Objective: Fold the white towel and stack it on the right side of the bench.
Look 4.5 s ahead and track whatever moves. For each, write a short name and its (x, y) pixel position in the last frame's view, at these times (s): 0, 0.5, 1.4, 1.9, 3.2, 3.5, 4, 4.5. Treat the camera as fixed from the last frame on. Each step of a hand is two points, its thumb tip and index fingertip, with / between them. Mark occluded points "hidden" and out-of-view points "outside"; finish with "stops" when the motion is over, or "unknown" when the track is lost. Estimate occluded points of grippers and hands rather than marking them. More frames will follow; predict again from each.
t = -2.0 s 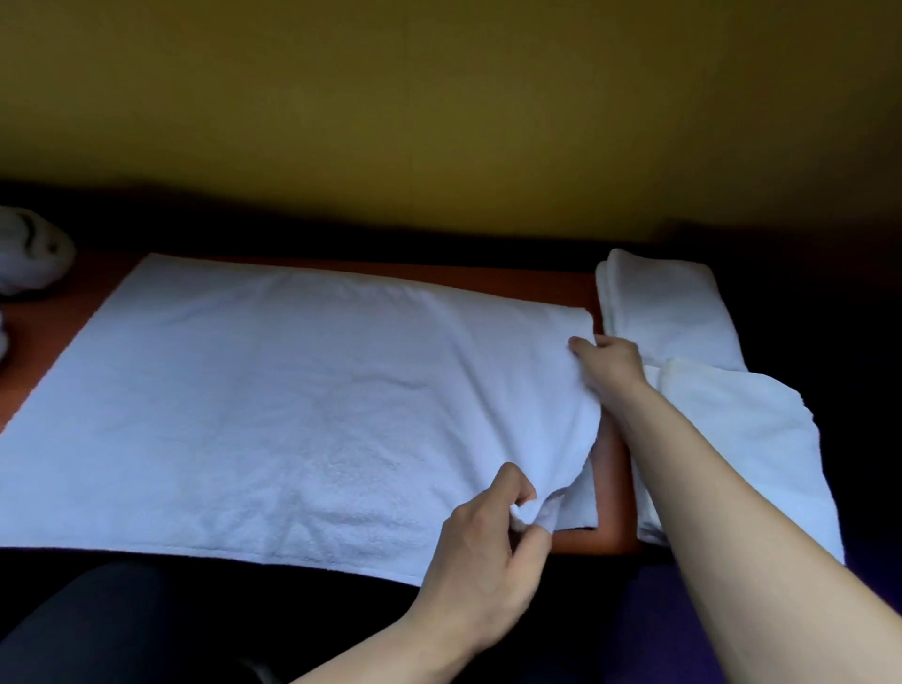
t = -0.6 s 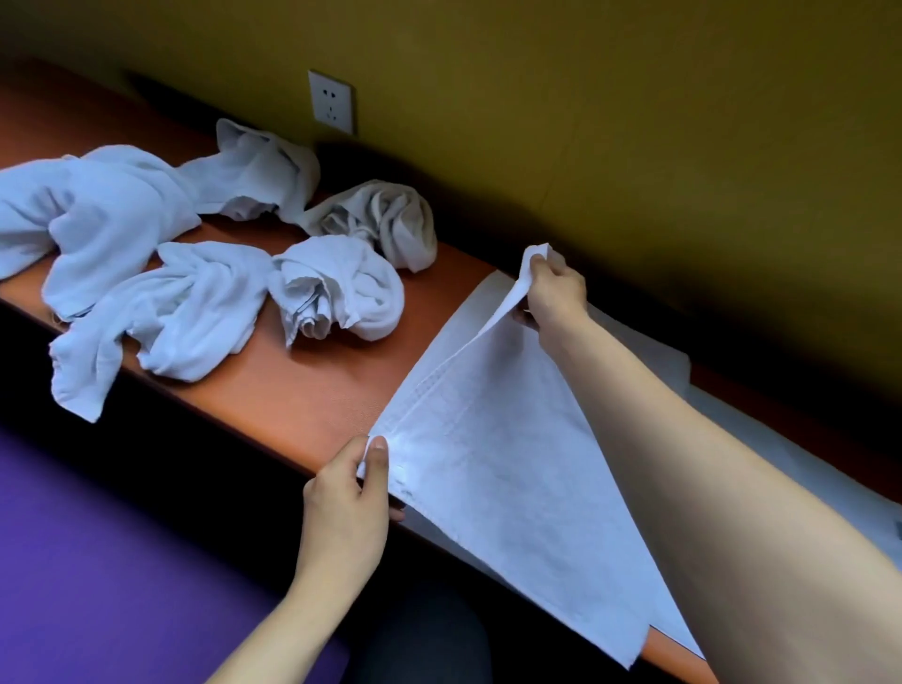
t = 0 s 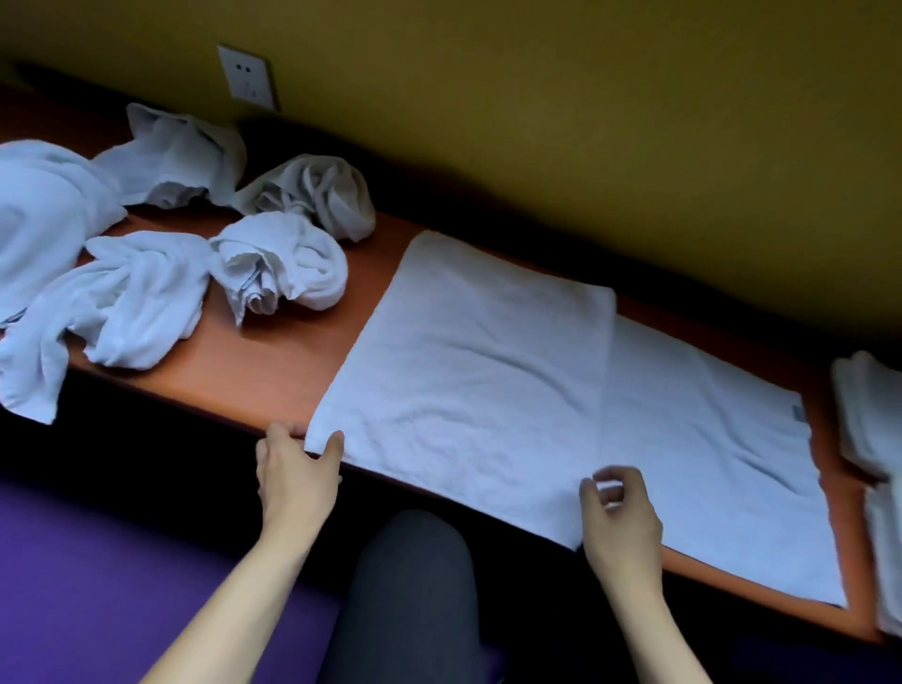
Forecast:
white towel: (472, 388) (485, 381) (507, 424) (495, 379) (460, 364) (452, 313) (435, 352) (452, 352)
left hand: (343, 428)/(308, 428) (333, 430)/(313, 430) (353, 433)/(351, 429) (387, 289)/(379, 296) (392, 396)/(382, 366) (366, 383)/(361, 355) (374, 351)/(359, 356) (406, 370)/(405, 358)
right hand: (589, 484)/(594, 484) (598, 511)/(600, 520) (684, 480)/(688, 474) (638, 322)/(625, 334) (536, 324)/(528, 328) (414, 319)/(409, 328) (495, 347)/(508, 347) (487, 349)/(488, 344)

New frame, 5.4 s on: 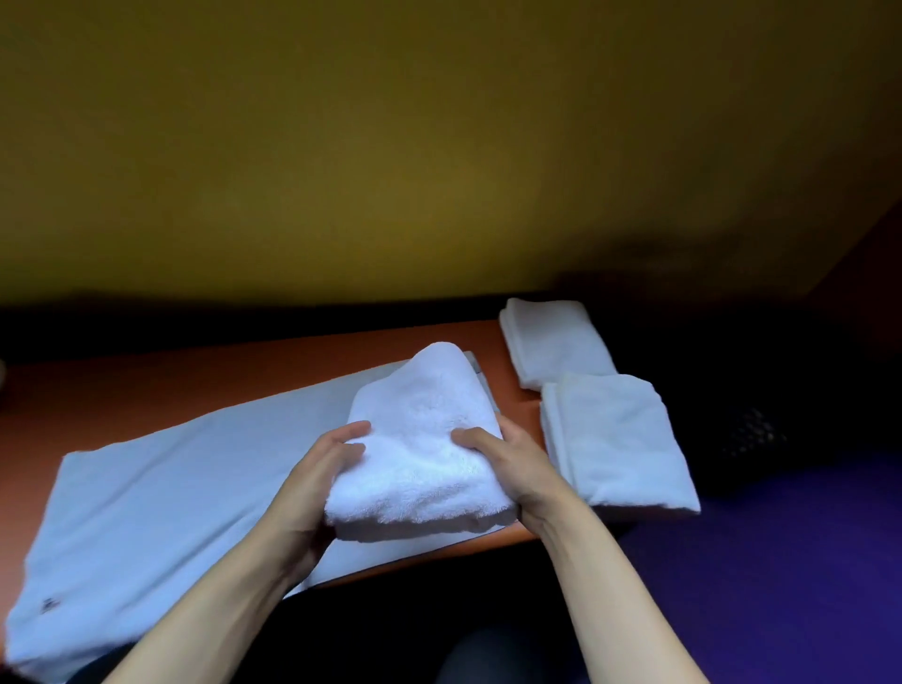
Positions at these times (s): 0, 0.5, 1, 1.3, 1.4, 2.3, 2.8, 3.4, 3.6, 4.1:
white towel: (420, 448) (532, 360) (544, 332) (544, 331) (577, 324) stops
white towel with small red mark: (240, 494) (240, 494) (240, 494) (240, 494) (240, 494) (315, 469) (292, 460) (284, 463) (285, 462) (318, 460)
left hand: (365, 458)/(383, 431) (513, 361)/(525, 331) (538, 350)/(539, 335) (503, 363)/(501, 341) (458, 392)/(454, 369) (176, 440)/(143, 413) (222, 417)/(209, 394) (487, 518)/(483, 481) (455, 496)/(467, 498) (512, 471)/(494, 466)
right hand: (455, 438)/(456, 422) (578, 337)/(586, 331) (578, 341)/(586, 320) (574, 336)/(582, 315) (558, 336)/(564, 313) (382, 406)/(396, 375) (406, 382)/(417, 359) (463, 361)/(487, 357) (467, 364)/(479, 368) (488, 328)/(500, 334)

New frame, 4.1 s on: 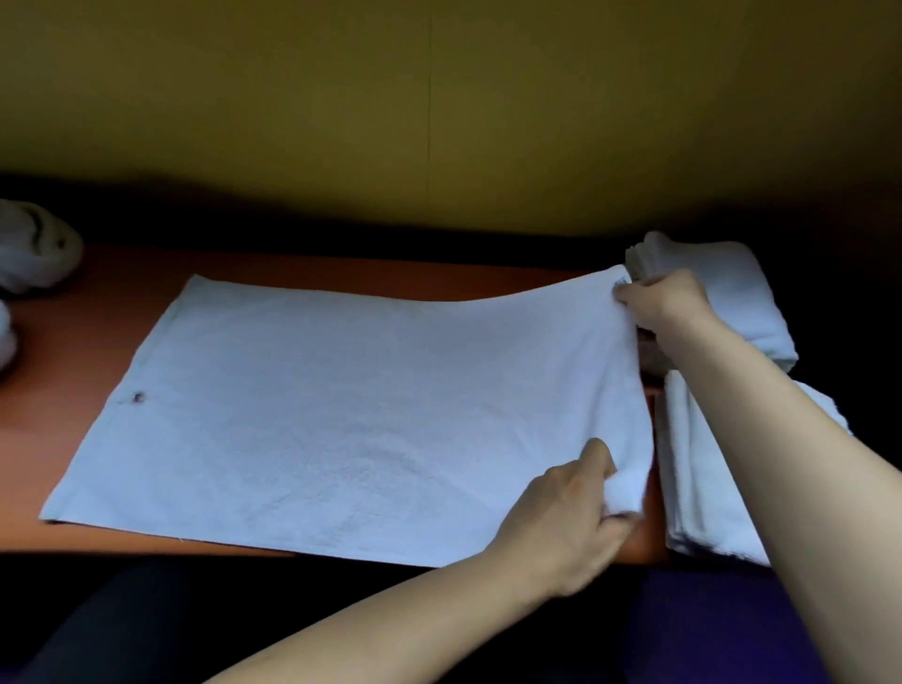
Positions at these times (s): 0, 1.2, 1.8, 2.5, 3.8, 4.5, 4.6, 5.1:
white towel with small red mark: (374, 416) (292, 443) (307, 423) (288, 455) (330, 435) (332, 430) (321, 430) (282, 413)
left hand: (626, 492)/(600, 480) (88, 474)/(87, 474) (101, 498)/(79, 503) (52, 573)/(37, 554) (146, 380)/(125, 372) (171, 482)/(203, 446) (151, 475)/(189, 440) (89, 443)/(110, 433)
right hand: (610, 282)/(624, 293) (214, 251)/(198, 254) (336, 450)/(332, 452) (391, 580)/(405, 546) (401, 367)/(411, 363) (364, 420)/(359, 425) (307, 402)/(303, 404) (124, 446)/(127, 435)

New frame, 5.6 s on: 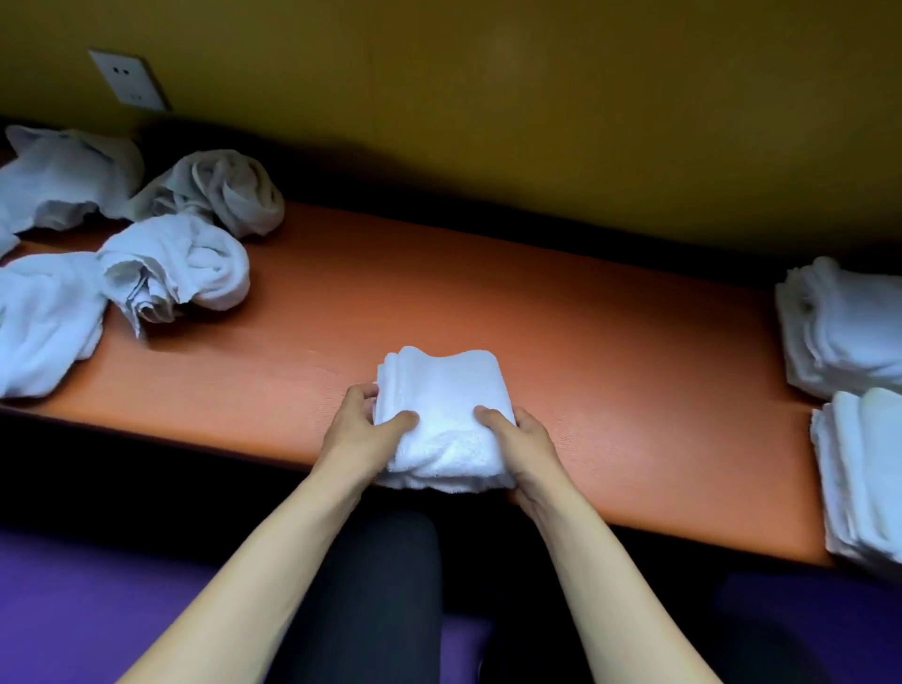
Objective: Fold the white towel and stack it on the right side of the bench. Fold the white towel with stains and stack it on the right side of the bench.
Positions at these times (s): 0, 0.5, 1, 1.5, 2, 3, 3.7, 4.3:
white towel with small red mark: (444, 419) (614, 460) outside outside outside stops
stained white towel with a hole: (173, 265) (173, 265) (173, 265) (173, 265) (173, 265) (173, 265) (173, 265) (303, 346)
left hand: (409, 416)/(386, 387) (614, 472)/(579, 418) outside outside outside (407, 430)/(410, 391) (190, 313)/(190, 249) (298, 382)/(307, 378)
right hand: (474, 411)/(477, 412) (702, 468)/(698, 458) outside outside outside (473, 401)/(475, 351) (329, 368)/(337, 321) (364, 368)/(370, 354)

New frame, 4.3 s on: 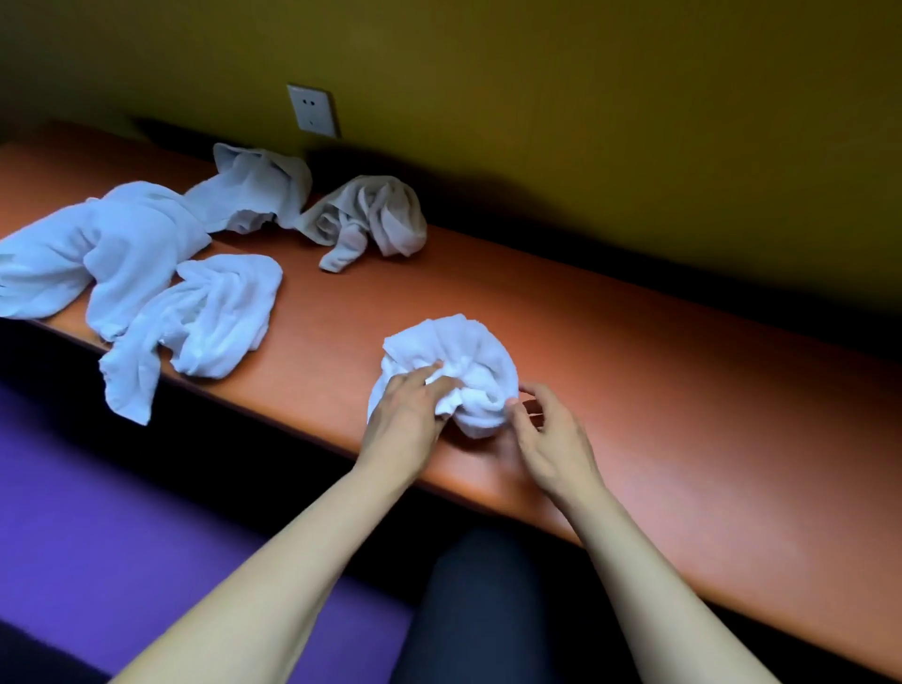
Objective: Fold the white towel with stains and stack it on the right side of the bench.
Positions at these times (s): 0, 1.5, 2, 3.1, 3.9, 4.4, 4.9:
stained white towel with a hole: (448, 371) (644, 422) (635, 418) (752, 429) (696, 481) outside (615, 536)
left hand: (443, 406)/(451, 403) (682, 214)/(694, 243) (660, 264)/(663, 284) outside/(821, 106) (430, 21)/(429, 24) outside/(147, 28) (281, 208)/(302, 203)
right hand: (507, 403)/(509, 388) (681, 322)/(647, 320) (759, 319)/(749, 343) (829, 422)/(891, 424) outside outside outside

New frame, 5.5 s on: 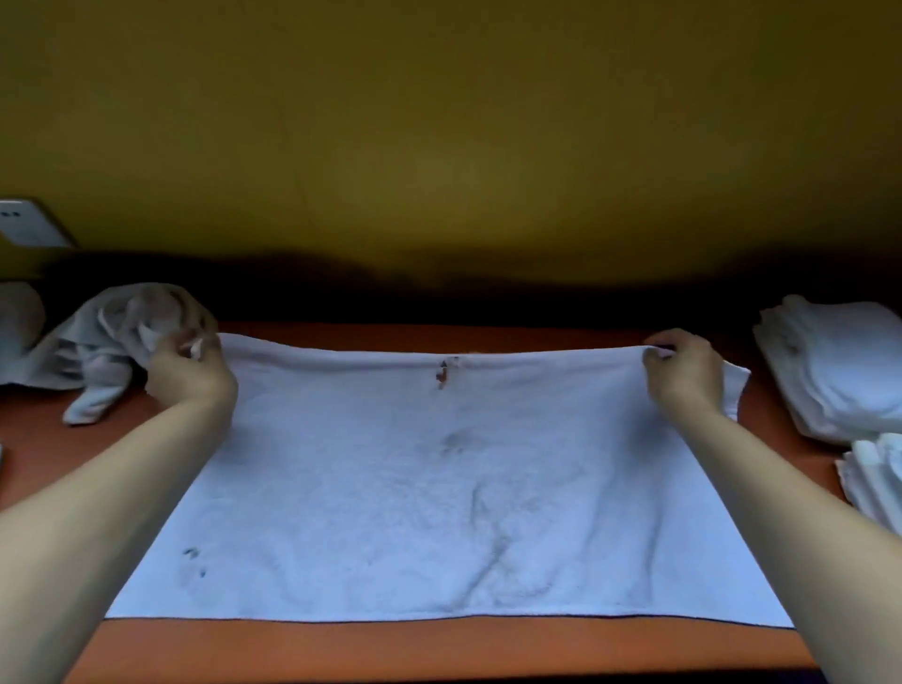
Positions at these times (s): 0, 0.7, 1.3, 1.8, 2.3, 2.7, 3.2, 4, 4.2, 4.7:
stained white towel with a hole: (451, 487) (431, 475) (471, 480) (625, 587) (509, 562) (390, 556) (395, 521) (398, 590) (392, 614) (403, 567)
left hand: (205, 338)/(194, 338) (522, 484)/(513, 447) (691, 574)/(710, 575) outside/(898, 630) (462, 581)/(464, 648) (196, 590)/(205, 656) (208, 601)/(190, 627) outside/(156, 661) outside (219, 572)/(215, 572)
right hand: (656, 353)/(647, 342) (684, 407)/(689, 381) (693, 384)/(699, 386) (798, 351)/(796, 346) (536, 325)/(524, 324) (350, 337)/(333, 344) (418, 478)/(405, 474) outside/(609, 671) outside (573, 505)/(578, 520)

